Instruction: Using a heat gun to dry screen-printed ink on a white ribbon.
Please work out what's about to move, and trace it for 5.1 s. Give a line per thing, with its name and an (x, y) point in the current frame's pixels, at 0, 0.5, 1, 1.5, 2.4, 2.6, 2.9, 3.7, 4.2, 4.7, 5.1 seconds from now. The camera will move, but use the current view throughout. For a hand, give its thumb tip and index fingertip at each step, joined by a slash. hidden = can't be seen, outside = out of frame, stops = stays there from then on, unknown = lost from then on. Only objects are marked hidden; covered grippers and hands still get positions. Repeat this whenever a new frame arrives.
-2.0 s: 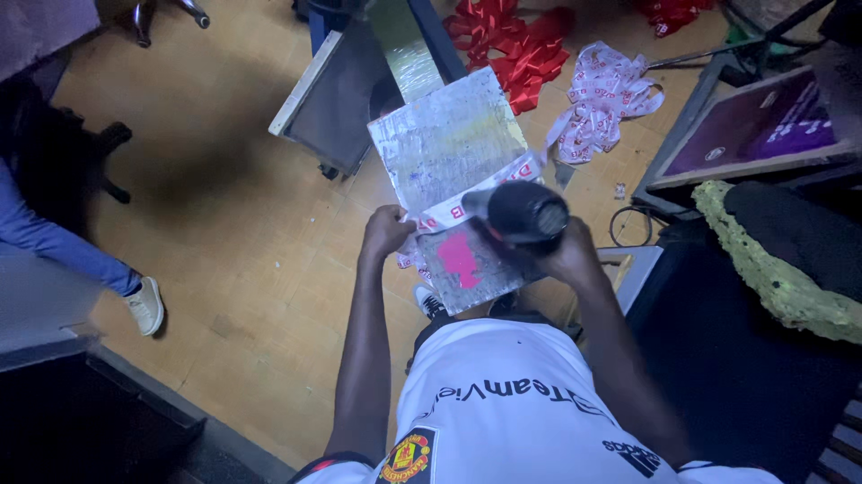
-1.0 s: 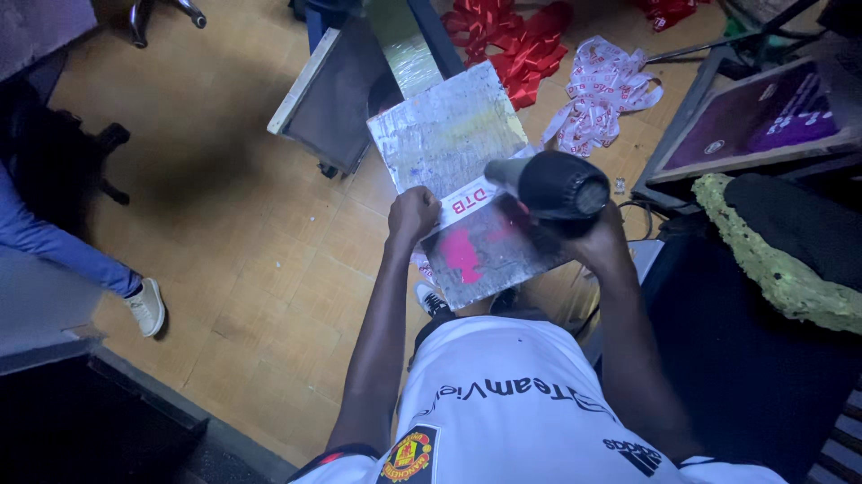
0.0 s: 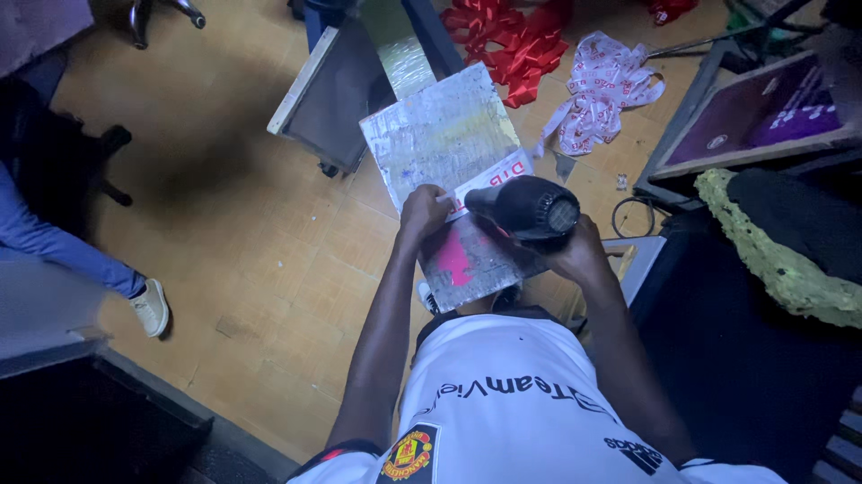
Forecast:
black hair-dryer-style heat gun: (528, 210) (541, 205) (561, 188) (550, 191) (510, 214) (490, 217) (528, 205) (600, 177) (538, 200) (523, 209) (535, 210)
white ribbon with red DTB lettering: (480, 183) (481, 179) (463, 192) (465, 197) (464, 188) (470, 177) (457, 196) (466, 180) (464, 198) (456, 200) (472, 192)
left hand: (455, 200)/(450, 204) (455, 196)/(446, 201) (423, 199)/(426, 207) (421, 209)/(423, 213) (419, 201)/(424, 204) (421, 201)/(422, 204) (420, 211)/(420, 212) (407, 191)/(404, 191) (417, 217)/(413, 218) (423, 217)/(421, 211) (429, 205)/(428, 207)
right hand: (516, 243)/(541, 222) (533, 238)/(550, 212) (517, 250)/(532, 225) (534, 219)/(556, 204) (507, 242)/(520, 229) (481, 244)/(496, 225) (515, 233)/(537, 221) (525, 232)/(546, 219) (531, 240)/(546, 223) (519, 241)/(539, 219) (526, 239)/(542, 228)

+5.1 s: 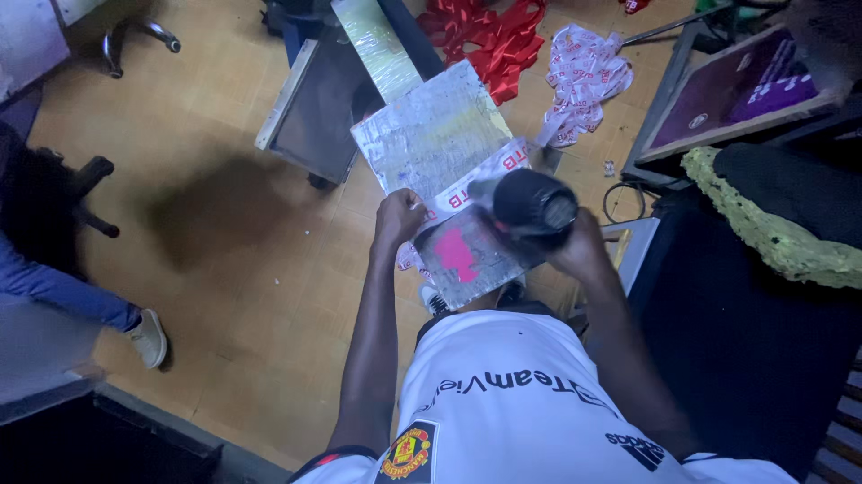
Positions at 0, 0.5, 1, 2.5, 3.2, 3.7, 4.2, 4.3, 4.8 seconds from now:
black hair-dryer-style heat gun: (528, 203) (545, 188) (557, 183) (549, 175) (478, 182) (512, 159) (495, 127) (487, 128) (481, 122)
white ribbon with red DTB lettering: (463, 191) (463, 193) (469, 186) (471, 191) (428, 151) (472, 208) (460, 165) (463, 168) (448, 173)
left hand: (422, 208)/(422, 210) (429, 205)/(428, 207) (431, 194)/(433, 194) (487, 256)/(487, 249) (435, 233)/(438, 233) (453, 234)/(460, 232) (454, 171)/(454, 166) (457, 172)/(458, 166) (396, 170)/(396, 169)
right hand: (522, 233)/(537, 221) (533, 227)/(554, 205) (534, 228)/(547, 206) (534, 229)/(546, 208) (467, 221)/(485, 200) (486, 209)/(497, 188) (463, 178)/(479, 144) (456, 182)/(478, 142) (467, 164)/(480, 131)

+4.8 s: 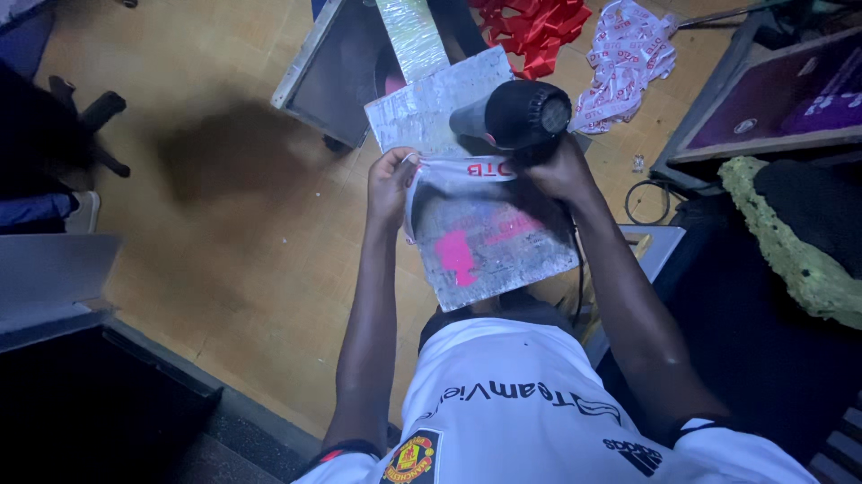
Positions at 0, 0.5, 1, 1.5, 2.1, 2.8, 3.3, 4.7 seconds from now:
black hair-dryer-style heat gun: (517, 118) (526, 118) (545, 132) (530, 153) (555, 148) (557, 141) (563, 149) (620, 132)
white ribbon with red DTB lettering: (474, 169) (469, 162) (469, 170) (474, 165) (469, 162) (476, 159) (485, 160) (490, 162)
left hand: (418, 159)/(418, 157) (417, 166)/(417, 163) (405, 170)/(406, 170) (405, 165)/(408, 164) (405, 164)/(410, 162) (411, 164)/(416, 162) (410, 161)/(415, 160) (440, 175)/(414, 179)
right hand: (495, 165)/(515, 127) (531, 144)/(542, 129) (550, 141)/(549, 139) (554, 141)/(543, 146) (548, 143)/(539, 155) (623, 194)/(615, 206) (642, 216)/(636, 229) (588, 155)/(593, 178)

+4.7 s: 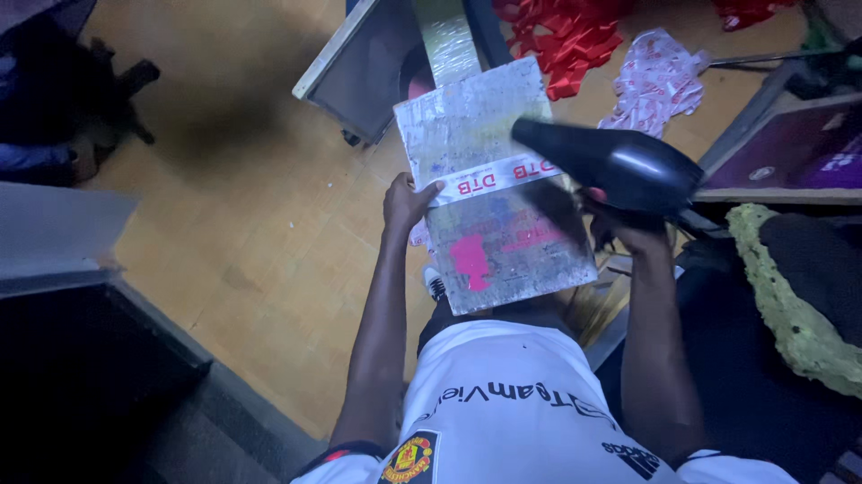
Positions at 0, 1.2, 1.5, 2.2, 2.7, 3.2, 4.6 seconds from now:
black hair-dryer-style heat gun: (620, 167) (528, 211) (505, 227) (533, 206) (537, 205) (522, 214) (535, 221)
white ribbon with red DTB lettering: (492, 179) (461, 195) (479, 184) (468, 194) (470, 193) (464, 194) (472, 194)
left hand: (441, 185)/(416, 186) (436, 196)/(412, 194) (433, 198)/(411, 199) (425, 195)/(424, 199) (428, 193)/(430, 195) (439, 195)/(436, 198) (418, 212)/(420, 206)
right hand: (585, 186)/(589, 208) (505, 242)/(534, 224) (486, 253)/(513, 229) (526, 240)/(545, 229) (528, 240)/(548, 226) (515, 248)/(537, 232) (529, 258)/(548, 242)

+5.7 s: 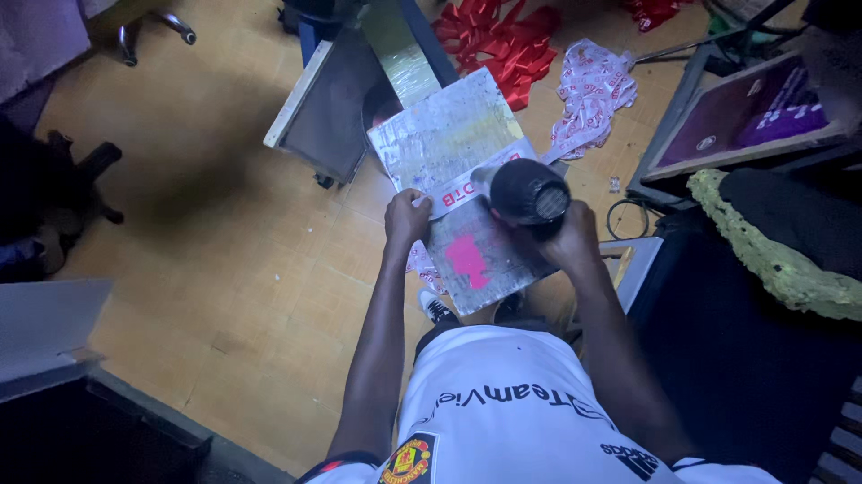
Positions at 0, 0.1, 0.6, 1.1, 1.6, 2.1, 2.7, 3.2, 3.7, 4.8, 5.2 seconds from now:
black hair-dryer-style heat gun: (523, 192) (508, 204) (511, 206) (518, 195) (539, 184) (538, 182) (525, 182) (529, 181) (522, 183) (550, 158) (528, 166)
white ribbon with red DTB lettering: (461, 192) (468, 179) (475, 178) (453, 195) (467, 181) (468, 185) (463, 188) (465, 189) (457, 196) (464, 181) (465, 180)
left hand: (429, 199)/(427, 202) (430, 199)/(429, 202) (430, 195)/(431, 199) (425, 200)/(427, 205) (420, 213)/(414, 203) (432, 235)/(432, 236) (426, 224)/(421, 227) (433, 215)/(432, 219) (419, 223)/(419, 225) (423, 208)/(415, 209) (449, 193)/(433, 193)
right hand: (528, 223)/(538, 215) (512, 230)/(526, 219) (507, 233)/(524, 218) (511, 227)/(529, 208) (532, 209)/(552, 197) (542, 216)/(559, 204) (527, 218)/(541, 203) (533, 214)/(546, 203) (525, 213)/(539, 201) (535, 185)/(554, 171) (536, 199)/(545, 182)

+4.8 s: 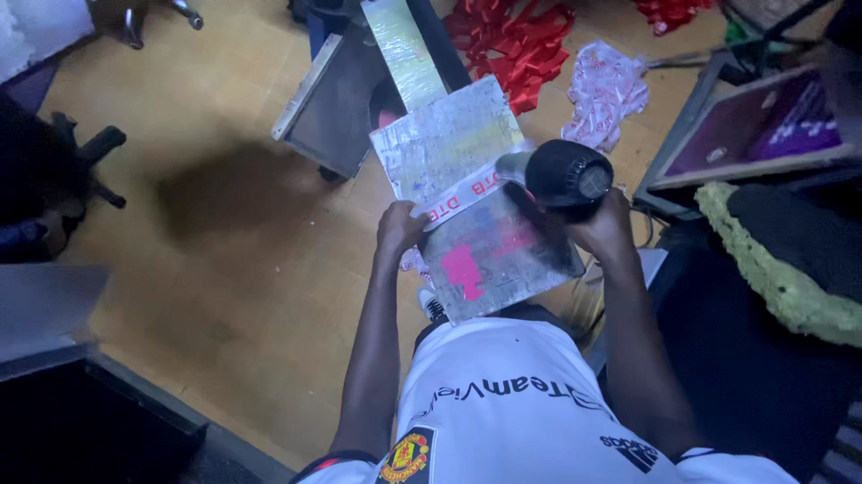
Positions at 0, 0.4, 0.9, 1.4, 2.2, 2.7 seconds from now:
black hair-dryer-style heat gun: (560, 175) (537, 181) (521, 202) (501, 207) (540, 187) (540, 193)
white ribbon with red DTB lettering: (471, 190) (472, 188) (478, 178) (481, 173) (464, 199) (465, 196)
left hand: (428, 215)/(420, 215) (456, 202)/(439, 200) (431, 216)/(429, 220) (435, 207)/(438, 211) (416, 216)/(419, 219) (437, 215)/(422, 214)
right hand: (543, 202)/(564, 188) (543, 214)/(553, 197) (522, 233)/(536, 218) (500, 238)/(516, 221) (541, 220)/(555, 206) (534, 222)/(553, 209)

